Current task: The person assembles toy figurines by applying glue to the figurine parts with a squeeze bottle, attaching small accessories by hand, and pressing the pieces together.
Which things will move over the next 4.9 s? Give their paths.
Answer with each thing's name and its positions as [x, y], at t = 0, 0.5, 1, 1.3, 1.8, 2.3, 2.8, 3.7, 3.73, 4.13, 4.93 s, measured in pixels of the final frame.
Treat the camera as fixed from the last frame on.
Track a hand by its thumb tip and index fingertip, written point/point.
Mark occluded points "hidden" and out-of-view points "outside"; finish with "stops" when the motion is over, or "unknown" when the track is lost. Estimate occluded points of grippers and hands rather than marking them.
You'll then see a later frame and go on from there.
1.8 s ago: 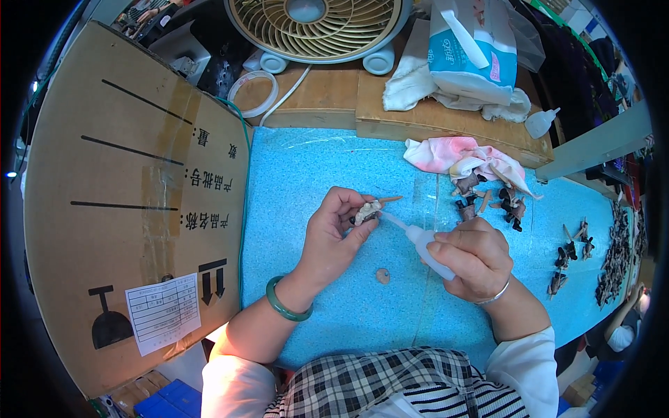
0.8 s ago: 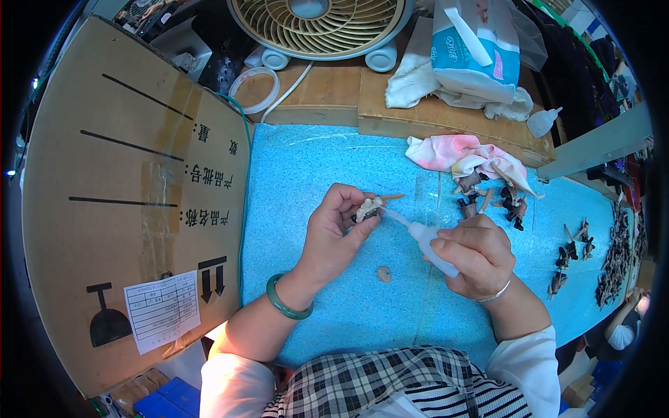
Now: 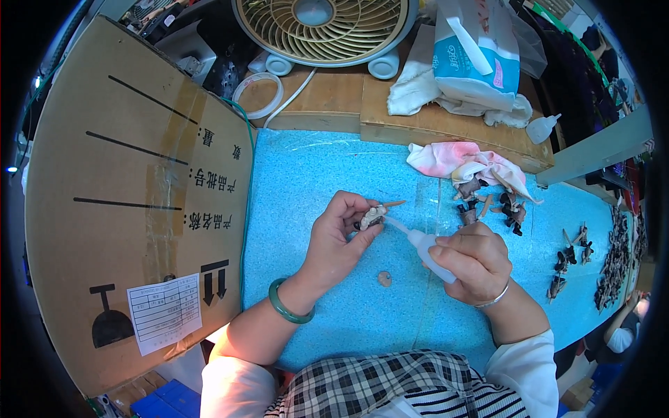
right hand: [440, 255]/[433, 249] [436, 261]/[433, 256] [432, 262]/[429, 257] [433, 263]/[431, 259] [431, 264]/[431, 259] [432, 265]/[429, 258] [431, 266]/[428, 259] [434, 259]/[430, 254] stops

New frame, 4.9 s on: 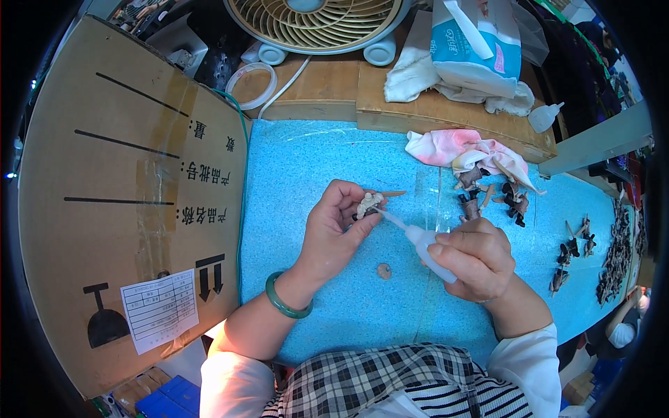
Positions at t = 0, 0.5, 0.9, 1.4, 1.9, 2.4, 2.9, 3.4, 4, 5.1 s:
translucent glue squeeze bottle: [430, 250] [430, 246] [434, 244] [432, 244] [433, 247] [432, 250] [428, 255] [425, 255] [424, 263] [427, 256]
right hand: [434, 251]/[431, 246] [436, 249]/[431, 243] [440, 248]/[438, 240] [441, 248]/[435, 239] [440, 250]/[435, 243] [438, 253]/[434, 246] [436, 259]/[430, 252] [433, 263]/[427, 252] [431, 267]/[427, 260] [431, 264]/[431, 253]

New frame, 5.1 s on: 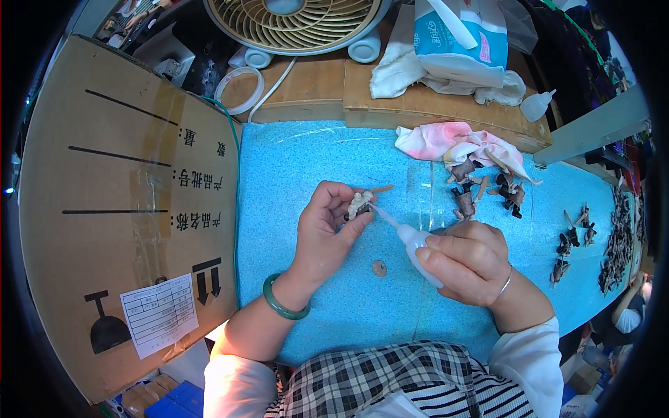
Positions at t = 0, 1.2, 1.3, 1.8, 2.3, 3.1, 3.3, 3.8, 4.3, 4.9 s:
translucent glue squeeze bottle: [419, 252] [415, 257] [414, 256] [413, 257] [449, 225] [392, 168] [375, 144] [365, 150] stops
toy figurine with cream hair and sword: [359, 205] [361, 205] [364, 205] [364, 208] [362, 201] [332, 175] [326, 172] [320, 160] [334, 179] [376, 222]
small beige oval figurine piece: [378, 269] [378, 269] [378, 269] [378, 269] [378, 269] [378, 269] [378, 269] [378, 269] [392, 250] [413, 219]
left hand: [370, 219]/[356, 199] [371, 217]/[358, 198] [372, 219]/[360, 198] [372, 221]/[360, 200] [372, 213]/[358, 193] [345, 182]/[327, 173] [340, 176]/[323, 168] [333, 165]/[316, 159] [347, 185]/[328, 175] [382, 233]/[373, 211]
right hand: [425, 260]/[422, 249] [416, 263]/[418, 256] [413, 263]/[418, 255] [413, 264]/[416, 255] [438, 239]/[452, 215] [395, 176]/[393, 137] [379, 155]/[379, 130] [411, 235]/[408, 219] [399, 260]/[396, 256] [413, 221]/[416, 212]

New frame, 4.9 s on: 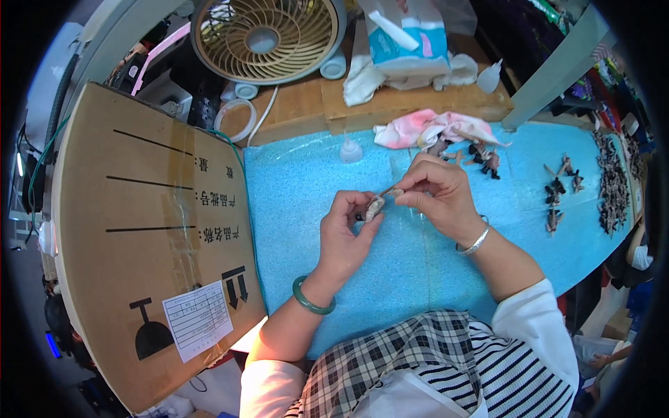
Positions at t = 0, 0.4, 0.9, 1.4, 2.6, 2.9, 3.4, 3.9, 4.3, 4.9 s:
toy figurine with cream hair and sword: [371, 209] [370, 209] [372, 211] [373, 213] [368, 214] [368, 210] [381, 207] [383, 221] [389, 221] [363, 200]
small beige oval figurine piece: [397, 193] [386, 201] [383, 208] [380, 210] [375, 208] [376, 208] [389, 208] [389, 219] [396, 220] [363, 188]
left hand: [378, 218]/[366, 200] [380, 214]/[366, 201] [379, 218]/[370, 203] [379, 220]/[370, 206] [379, 217]/[367, 208] [375, 213]/[357, 205] [381, 219]/[372, 206] [388, 231]/[379, 215] [391, 229]/[382, 217] [361, 205]/[358, 189]
right hand: [399, 197]/[400, 189] [401, 208]/[397, 202] [401, 223]/[394, 215] [400, 223]/[394, 215] [395, 221]/[388, 212] [391, 203]/[389, 194] [393, 209]/[392, 202] [393, 218]/[392, 214] [395, 217]/[398, 214] [385, 202]/[374, 188]

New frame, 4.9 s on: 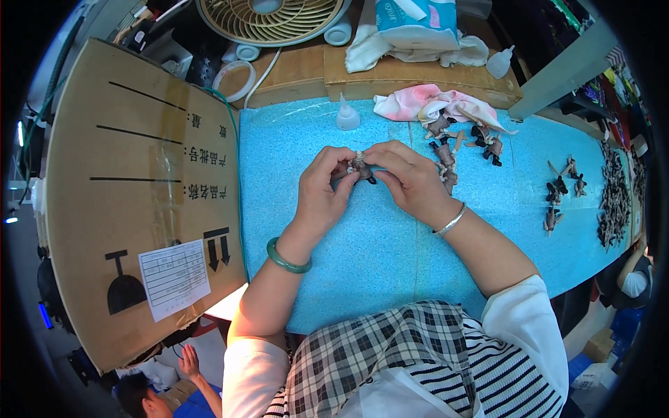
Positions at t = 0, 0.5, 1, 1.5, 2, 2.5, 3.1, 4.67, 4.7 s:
toy figurine with cream hair and sword: [358, 169] [358, 172] [360, 175] [357, 175] [358, 176] [358, 181] [366, 182] [373, 178] [375, 178]
small beige oval figurine piece: [359, 157] [356, 158] [356, 160] [356, 165] [355, 168] [360, 176] [366, 177] [374, 174] [376, 174]
left hand: [356, 176]/[354, 158] [352, 177]/[353, 161] [351, 178]/[356, 165] [347, 179]/[355, 169] [351, 184]/[354, 174] [355, 189]/[355, 166] [364, 191]/[361, 165] [373, 189]/[361, 166] [375, 189]/[363, 166]
right hand: [380, 174]/[370, 158] [379, 175]/[366, 162] [378, 178]/[369, 169] [382, 185]/[372, 176] [380, 186]/[372, 177] [382, 189]/[375, 173] [386, 183]/[371, 156] stops

